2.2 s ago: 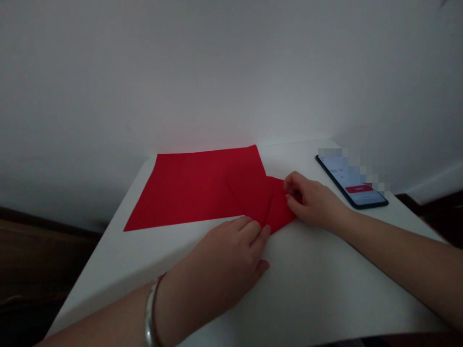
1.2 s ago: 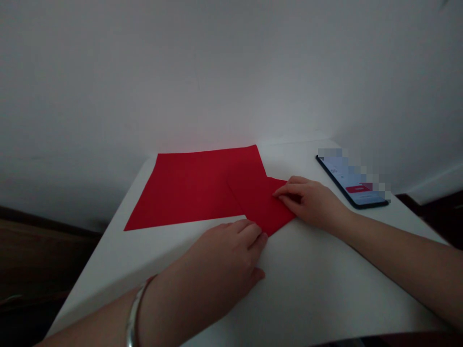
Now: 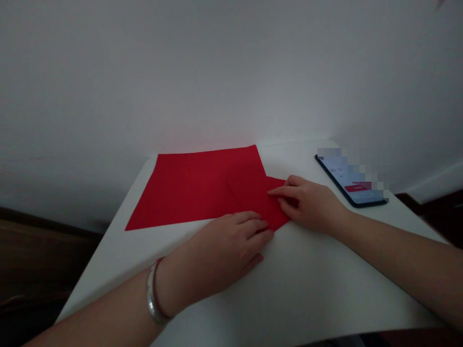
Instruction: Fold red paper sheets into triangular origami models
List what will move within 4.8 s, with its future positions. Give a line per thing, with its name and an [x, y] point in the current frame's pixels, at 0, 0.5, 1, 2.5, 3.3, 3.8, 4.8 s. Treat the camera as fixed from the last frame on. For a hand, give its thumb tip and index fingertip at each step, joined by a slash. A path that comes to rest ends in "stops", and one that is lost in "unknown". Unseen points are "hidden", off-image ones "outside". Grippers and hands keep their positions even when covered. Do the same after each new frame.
folded red paper: [263, 200] [264, 199] [264, 198] [269, 190] [269, 189] [270, 192] [271, 187]
left hand: [265, 252]/[274, 237] [259, 246]/[270, 236] [267, 230]/[270, 223] [262, 225]/[271, 206] [262, 222]/[271, 205] [266, 226]/[272, 209] [265, 221]/[276, 197]
right hand: [282, 201]/[270, 194] [273, 214]/[269, 194] [272, 215]/[268, 194] [272, 238]/[269, 232] [271, 244]/[263, 231] [296, 221]/[295, 226] [274, 249]/[263, 235]

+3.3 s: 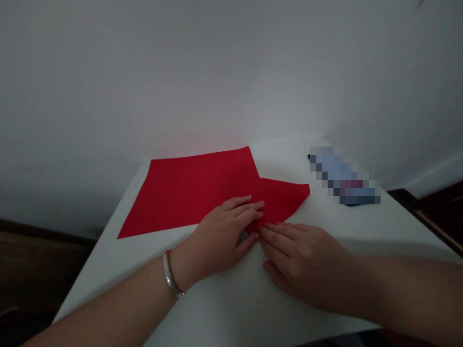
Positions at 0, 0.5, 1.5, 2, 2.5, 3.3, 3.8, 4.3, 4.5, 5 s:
folded red paper: [263, 198] [264, 200] [265, 196] [264, 200] [267, 208] [265, 214] [264, 214] [263, 218] [264, 220] [266, 222]
left hand: [257, 233]/[266, 214] [261, 237]/[267, 218] [260, 231]/[271, 206] [259, 241]/[273, 218] [262, 262]/[273, 230] [259, 257]/[263, 216] [260, 257]/[265, 222] [258, 259]/[267, 234] [257, 263]/[267, 239] [256, 263]/[264, 232]
right hand: [267, 258]/[258, 243] [291, 230]/[291, 235] [270, 263]/[258, 247] [287, 230]/[297, 229] [285, 208]/[283, 180] [282, 214]/[272, 190] [284, 213]/[272, 188] [283, 209]/[276, 181] [286, 205]/[278, 183] [285, 208]/[274, 186]

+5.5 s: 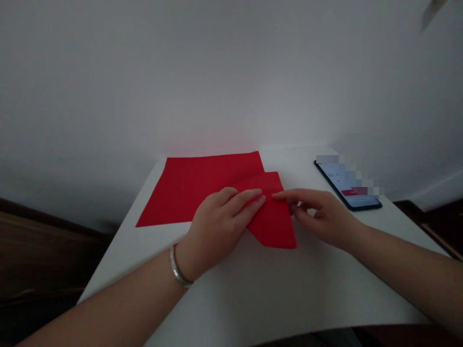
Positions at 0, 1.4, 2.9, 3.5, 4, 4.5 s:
folded red paper: [265, 207] [268, 208] [265, 208] [267, 212] [266, 215] [265, 217]
left hand: [248, 213]/[264, 200] [265, 232]/[262, 228] [259, 236]/[262, 231] [261, 224]/[254, 224] [255, 224]/[249, 226] [250, 215]/[245, 217]
right hand: [290, 207]/[271, 198] [285, 237]/[274, 220] [282, 237]/[271, 224] [288, 217]/[271, 213] [285, 215]/[278, 217] [276, 212]/[276, 212]

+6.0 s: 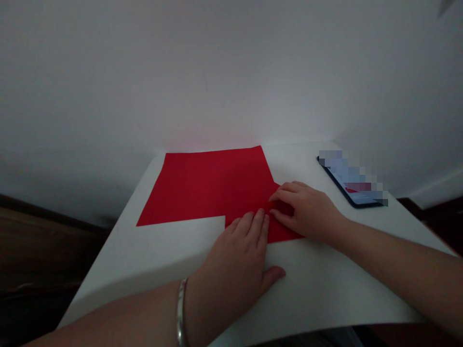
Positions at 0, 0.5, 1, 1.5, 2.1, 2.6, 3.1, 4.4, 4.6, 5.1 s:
folded red paper: [262, 206] [263, 211] [262, 211] [263, 211] [267, 210] [276, 214] [276, 214] [272, 207] stops
left hand: [283, 269]/[269, 221] [276, 265]/[259, 225] [271, 267]/[251, 229] [266, 261]/[247, 230] [281, 260]/[277, 221] [281, 260]/[279, 226] [283, 260]/[283, 222] [281, 251]/[278, 213] stops
right hand: [275, 209]/[272, 204] [274, 209]/[271, 204] [274, 205]/[272, 204] [273, 206]/[271, 204] [277, 206]/[273, 200] [298, 209]/[293, 203] [301, 207]/[299, 203] [295, 225]/[283, 221] [295, 225]/[283, 220] [300, 222]/[290, 224]

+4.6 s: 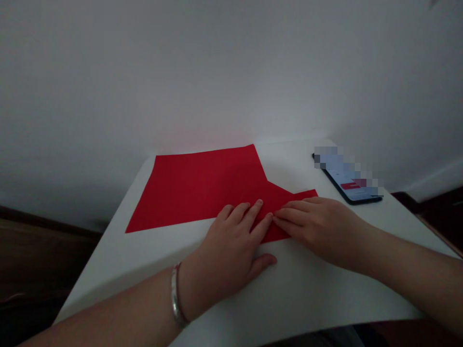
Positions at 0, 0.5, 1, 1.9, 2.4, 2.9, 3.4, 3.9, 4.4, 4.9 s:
folded red paper: [265, 209] [267, 209] [266, 210] [264, 213] [262, 204] [258, 200] [254, 200] [257, 204] [260, 204] [269, 136]
left hand: [276, 257]/[270, 216] [274, 258]/[269, 217] [270, 260]/[260, 218] [252, 261]/[223, 228] [259, 235]/[263, 210] [260, 238]/[252, 205] [245, 232]/[218, 211] [248, 230]/[249, 203] [250, 240]/[247, 197] [232, 212]/[243, 209]
right hand: [289, 228]/[277, 223] [294, 224]/[285, 226] [312, 223]/[303, 226] unknown

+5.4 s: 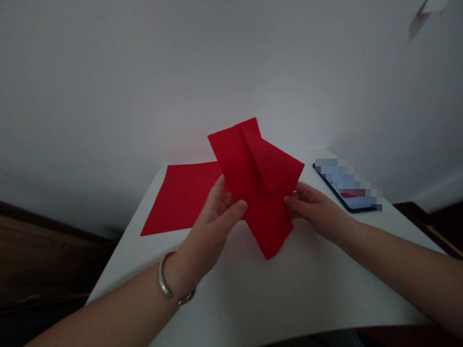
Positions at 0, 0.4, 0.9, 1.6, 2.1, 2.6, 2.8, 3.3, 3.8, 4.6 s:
folded red paper: [259, 183] [265, 203] [259, 208] [260, 210] [259, 206] [257, 201] [255, 200] [254, 200] [249, 201] [248, 199]
left hand: [242, 200]/[237, 172] [231, 192]/[232, 179] [236, 204]/[238, 192] [252, 240]/[257, 208] [248, 223]/[257, 212] [248, 217]/[254, 211] [244, 216]/[244, 217] [242, 214]/[241, 215] [233, 212]/[228, 217] [230, 213]/[229, 216]
right hand: [281, 197]/[269, 187] [282, 197]/[266, 193] [278, 195]/[271, 188] [278, 196]/[273, 193] [279, 194]/[274, 194] [273, 220]/[262, 212] [276, 212]/[269, 213] [273, 213]/[261, 210] [265, 208]/[263, 213] [275, 207]/[264, 214]

